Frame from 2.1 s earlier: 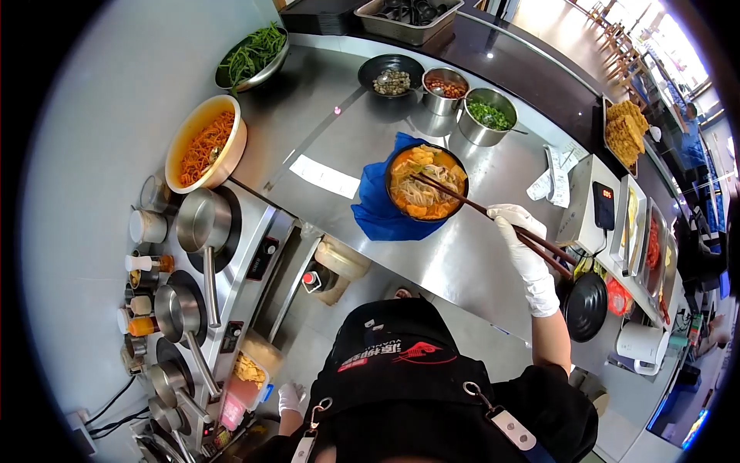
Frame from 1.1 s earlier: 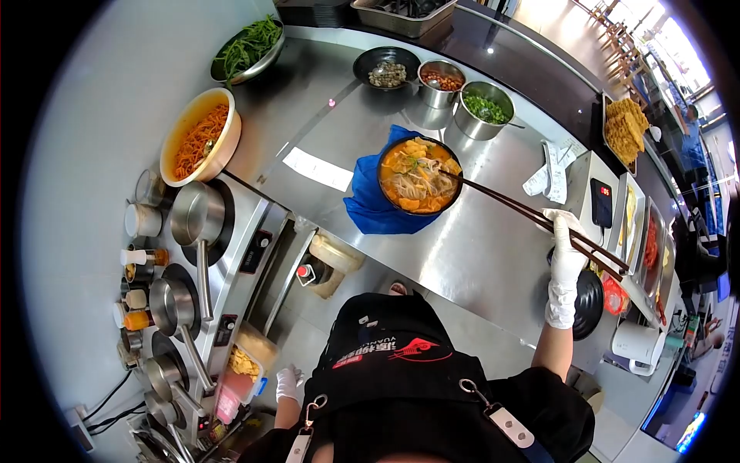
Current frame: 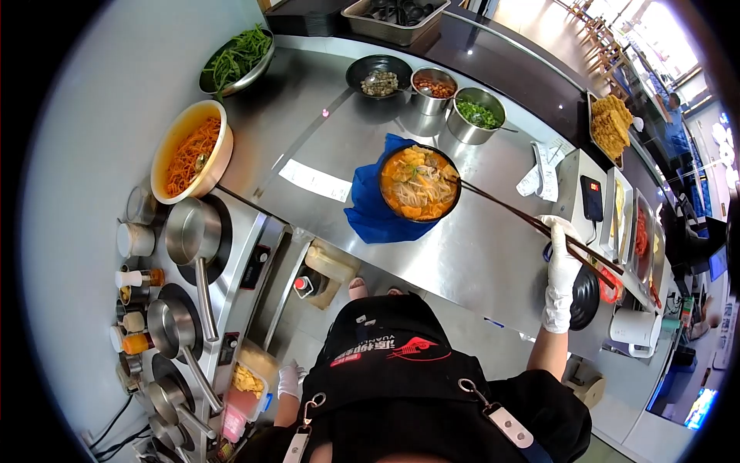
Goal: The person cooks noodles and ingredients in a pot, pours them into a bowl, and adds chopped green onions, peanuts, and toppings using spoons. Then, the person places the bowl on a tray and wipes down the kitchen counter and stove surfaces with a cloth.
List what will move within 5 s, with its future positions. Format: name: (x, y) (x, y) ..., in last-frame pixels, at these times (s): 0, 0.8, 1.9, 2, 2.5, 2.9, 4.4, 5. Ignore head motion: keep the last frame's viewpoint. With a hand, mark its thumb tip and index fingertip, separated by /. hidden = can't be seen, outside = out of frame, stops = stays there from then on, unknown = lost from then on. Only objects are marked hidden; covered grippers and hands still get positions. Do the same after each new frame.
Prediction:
long brown chopsticks: (536, 223) (527, 221) (512, 212) (519, 209) (513, 211) (510, 218) (476, 189) (157, 408)
left hand: (294, 359)/(298, 365) (291, 345)/(294, 351) (294, 345)/(299, 351) (298, 347)/(300, 353) (302, 350)/(305, 357) (304, 353)/(307, 359) (302, 370)/(307, 373) (294, 419)/(304, 419)
right hand: (555, 223)/(548, 221) (539, 220)/(536, 218) (529, 212)/(524, 209) (536, 210)/(531, 208) (529, 213)/(524, 210) (520, 220)/(517, 215) (541, 204)/(523, 194) (165, 413)/(159, 410)

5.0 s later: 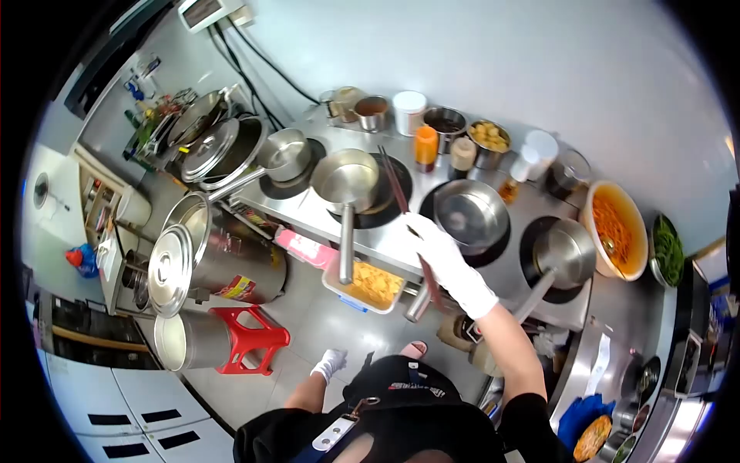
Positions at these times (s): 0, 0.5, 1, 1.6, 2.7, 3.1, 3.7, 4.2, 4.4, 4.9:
long brown chopsticks: (410, 226) (357, 183) (380, 174) hidden hidden hidden hidden hidden hidden hidden
long-handled steel saucepan: (346, 181) (343, 180) (368, 175) hidden hidden hidden hidden hidden hidden hidden
steel pot of chopped green onions: (624, 448) (624, 448) (624, 448) (624, 448) (616, 451) (612, 449) stops
long steel spoon: outside outside outside outside outside outside (609, 455) (607, 461) outside outside
left hand: (348, 349)/(347, 359) (349, 262)/(340, 250) (352, 261)/(353, 245) (564, 272)/(561, 242) (620, 438)/(621, 436) stops
right hand: (410, 244)/(405, 226) (361, 205)/(351, 192) (382, 187)/(383, 185) (598, 458)/(602, 454) outside outside outside outside outside outside

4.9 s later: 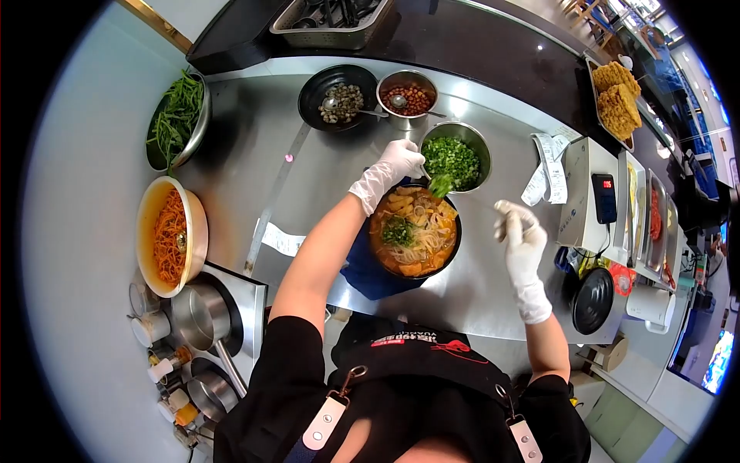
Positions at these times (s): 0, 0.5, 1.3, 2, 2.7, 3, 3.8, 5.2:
steel pot of chopped green onions: (454, 157) (457, 149) (473, 126) stops
long steel spoon: (468, 197) (476, 182) (505, 139) stops
steel pot of peanuts: (407, 97) (407, 97) (407, 107) (407, 133) (407, 132) (408, 130) (410, 111) (410, 111)
long steel spoon: (420, 108) (420, 108) (416, 105) (433, 136) (445, 210) (450, 164) (429, 102) (429, 102)
left hand: (422, 159)/(421, 156) (429, 155)/(426, 152) (398, 120)/(397, 120) (387, 144)/(386, 148) (387, 144)/(386, 146) (388, 142)/(388, 143) (323, 122)/(326, 121) (324, 128)/(328, 126)
right hand: (507, 212)/(497, 207) (519, 189)/(507, 189) (430, 96)/(427, 95) (450, 127)/(444, 131) (471, 222)/(467, 215) (473, 194)/(470, 182) (363, 115)/(372, 108) (392, 105)/(386, 108)

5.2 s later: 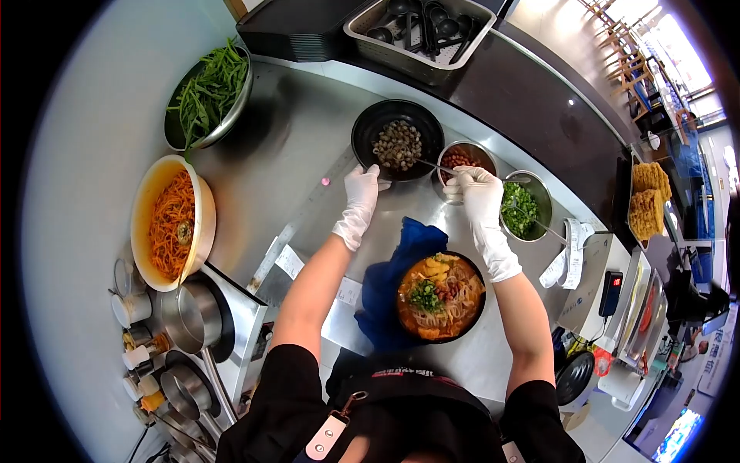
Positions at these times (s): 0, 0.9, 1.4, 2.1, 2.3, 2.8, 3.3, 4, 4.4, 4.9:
long steel spoon: (427, 163) (481, 323) (482, 216) (422, 168) (430, 164) (497, 289) (469, 185) (414, 170) stops
black serving tray: (295, 20) (295, 20) (295, 20) (295, 20) (295, 20) (295, 20) (295, 20) outside outside (558, 98)
left hand: (376, 164)/(380, 162) (357, 195)/(359, 191) (341, 198)/(345, 193) (347, 177)/(349, 174) (345, 180)/(348, 176) (340, 188)/(345, 185) (320, 139)/(318, 133) (338, 15)/(335, 20) outside (529, 101)/(530, 101)
right hand: (463, 172)/(455, 172) (505, 358)/(506, 347) (512, 256)/(512, 242) (456, 176)/(448, 173) (463, 174)/(456, 172) (527, 323)/(525, 311) (505, 224)/(502, 210) (535, 229)/(539, 218) (562, 287)/(565, 278) (567, 330)/(570, 322)

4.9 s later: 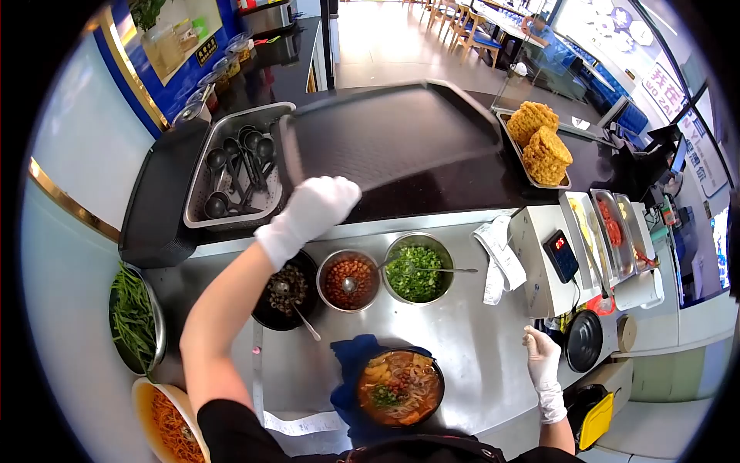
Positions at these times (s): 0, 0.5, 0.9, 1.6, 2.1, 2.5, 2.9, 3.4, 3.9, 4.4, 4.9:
black bowl of noodle soup: (400, 388) (400, 388) (400, 388) (398, 390) (419, 386) (442, 305) (421, 175) (407, 160) (402, 145) stops
black serving tray: (390, 137) (401, 161) (401, 161) (401, 161) (401, 161) (401, 161) (401, 161) (401, 161) (402, 183) (400, 169) (397, 164)
left hand: (339, 196)/(338, 197) (371, 215)/(364, 204) (330, 390)/(338, 385) (332, 409)/(359, 390) (339, 401)/(373, 382) (343, 286)/(390, 288) (355, 133)/(387, 162) (354, 127)/(373, 153) (349, 223)/(338, 200) (345, 207)/(338, 190) (294, 162)/(283, 166)
right hand: (529, 338)/(528, 329) (520, 353)/(518, 347) (463, 367)/(451, 361) (447, 362)/(429, 362) (485, 352)/(456, 353) (530, 259)/(480, 274) (484, 149)/(453, 171) (460, 135)/(435, 156) (486, 189)/(493, 186) (476, 177)/(480, 180) (495, 165)/(494, 164)

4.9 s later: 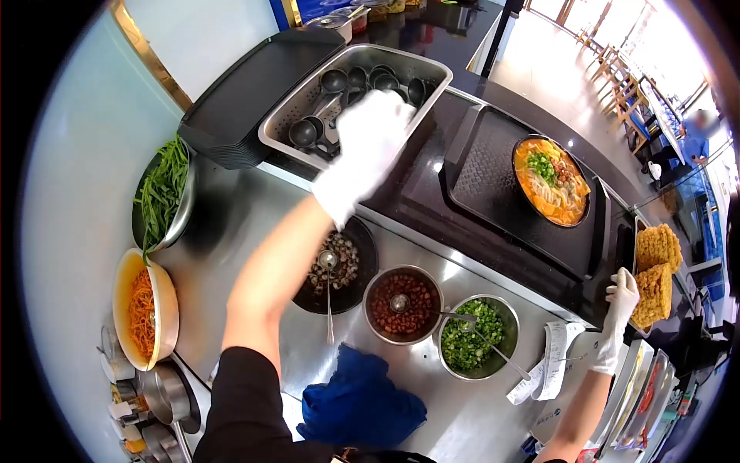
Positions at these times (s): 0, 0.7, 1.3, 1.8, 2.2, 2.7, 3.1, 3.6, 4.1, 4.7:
black plastic soup ladle: hidden (391, 67) (610, 238) (595, 214) (599, 211) (591, 210) (590, 216) (583, 219) hidden hidden
left hand: (420, 124)/(404, 121) (395, 116)/(400, 121) (559, 351)/(569, 314) (512, 313)/(517, 288) (504, 314)/(509, 289) (495, 320)/(502, 299) (495, 321)/(503, 301) (479, 319)/(487, 299) (270, 343)/(271, 318) (233, 381)/(238, 375)
right hand: (621, 270)/(619, 266) (597, 304)/(588, 291) (600, 281)/(584, 284) (597, 233)/(585, 232) (603, 231)/(591, 230) (593, 230)/(579, 232) (589, 238)/(575, 241) (592, 238)/(567, 245) (592, 392)/(586, 379) (303, 411)/(300, 394)

